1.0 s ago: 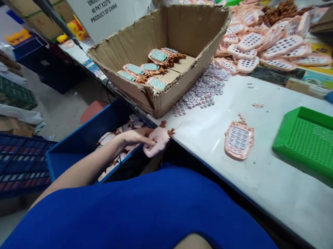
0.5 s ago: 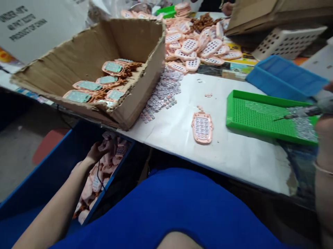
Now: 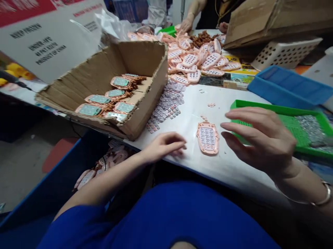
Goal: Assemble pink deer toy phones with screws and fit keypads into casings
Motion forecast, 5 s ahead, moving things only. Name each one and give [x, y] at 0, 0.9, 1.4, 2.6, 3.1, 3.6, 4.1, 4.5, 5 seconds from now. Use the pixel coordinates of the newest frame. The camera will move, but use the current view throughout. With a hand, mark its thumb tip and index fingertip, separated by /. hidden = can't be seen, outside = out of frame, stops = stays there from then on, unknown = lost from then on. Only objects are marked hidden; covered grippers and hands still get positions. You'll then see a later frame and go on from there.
pink back casing with antlers: hidden hidden hidden [240, 136] [225, 135] [213, 139] [218, 140] [209, 139] [214, 138]

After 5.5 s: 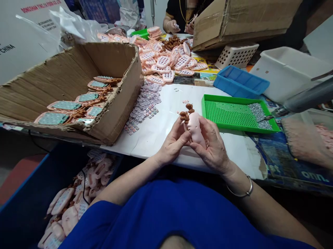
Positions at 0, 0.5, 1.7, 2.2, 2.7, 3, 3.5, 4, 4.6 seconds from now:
pink back casing with antlers: [196, 130] [193, 132] [188, 134] [188, 134] [187, 139] [208, 144] [210, 142] [208, 142] [206, 141]
gray electric screwdriver: [308, 98] [308, 98] [308, 98] [308, 98] [308, 98] outside [306, 55] [303, 61] outside
left hand: [191, 130]/[189, 115] [191, 141]/[190, 116] [184, 138]/[184, 126] [188, 135]/[185, 126] [183, 121]/[186, 120] [217, 130]/[214, 128] [217, 134]/[213, 130] [215, 133]/[209, 128] [213, 132]/[204, 126]
right hand: [190, 144]/[199, 114] [188, 146]/[195, 119] [194, 129]/[190, 128] [191, 130]/[188, 127] unknown

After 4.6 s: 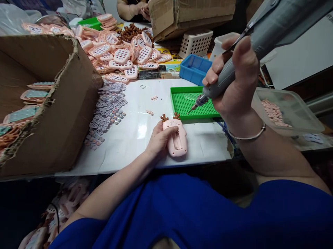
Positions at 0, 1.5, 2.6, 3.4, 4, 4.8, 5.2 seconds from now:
pink back casing with antlers: [175, 137] [183, 141] [182, 141] [181, 142] [183, 144] [183, 143] [182, 145]
gray electric screwdriver: [265, 38] [250, 37] [261, 33] [235, 67] [251, 62] [281, 60] [279, 38]
left hand: [179, 127]/[173, 122] [186, 135]/[184, 126] [187, 136]/[184, 127] [186, 135]/[183, 126] [190, 137]/[185, 130] [188, 137]/[187, 127] [187, 137]/[184, 129]
right hand: [241, 29]/[228, 52] [218, 50]/[221, 55] [221, 51]/[226, 53] [196, 91]/[195, 88] [194, 98]/[193, 99] [211, 91]/[204, 84] unknown

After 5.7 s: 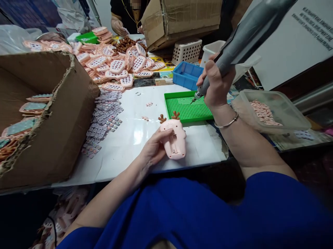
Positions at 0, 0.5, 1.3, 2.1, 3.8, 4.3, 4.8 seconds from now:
pink back casing with antlers: [173, 138] [167, 127] [161, 123] [162, 124] [154, 122] [153, 123] [150, 127]
gray electric screwdriver: [245, 38] [226, 54] [252, 54] [244, 52] [219, 67] [217, 82] [250, 64]
left hand: [174, 129]/[175, 123] [168, 125]/[164, 118] [164, 127]/[156, 115] [166, 125]/[158, 116] [162, 123]/[154, 117] [163, 125]/[155, 117] [141, 114]/[146, 117]
right hand: [208, 59]/[211, 61] [199, 70]/[206, 70] [212, 69]/[205, 73] [209, 80]/[200, 80] [177, 97]/[178, 91] [167, 112]/[169, 111] unknown

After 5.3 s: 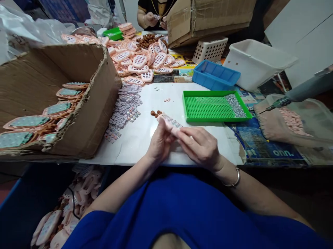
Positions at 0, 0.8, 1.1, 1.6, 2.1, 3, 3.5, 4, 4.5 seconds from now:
pink front casing with keypad: [170, 124] [173, 142] [173, 145] [170, 146] [166, 145] [155, 141] [143, 150] [65, 198] hidden
pink back casing with antlers: [169, 129] [172, 140] [173, 143] [170, 144] [166, 144] [154, 139] [143, 149] [65, 197] hidden
left hand: [164, 114]/[173, 118] [175, 141]/[168, 126] [178, 148]/[171, 128] [173, 146]/[169, 128] [170, 139]/[165, 127] [162, 139]/[145, 119] [146, 155]/[142, 128] [71, 194]/[77, 182] unknown
right hand: [181, 140]/[172, 134] [171, 135]/[174, 119] [167, 139]/[171, 120] [170, 139]/[169, 123] [168, 131]/[167, 121] [162, 147]/[163, 131] [164, 145]/[165, 130] [171, 141]/[174, 136] [274, 96]/[277, 95]

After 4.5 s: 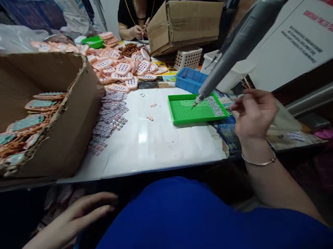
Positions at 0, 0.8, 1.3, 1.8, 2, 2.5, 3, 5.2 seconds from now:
green perforated screw tray: [197, 109] [196, 108] [174, 129] [166, 135] [166, 135] [167, 122] [169, 122] [193, 130]
right hand: [240, 96]/[242, 95] [236, 122]/[235, 120] [201, 114]/[197, 108] [191, 118]/[183, 112] [193, 117]/[183, 111] [180, 96]/[173, 92] [181, 97]/[179, 97] unknown

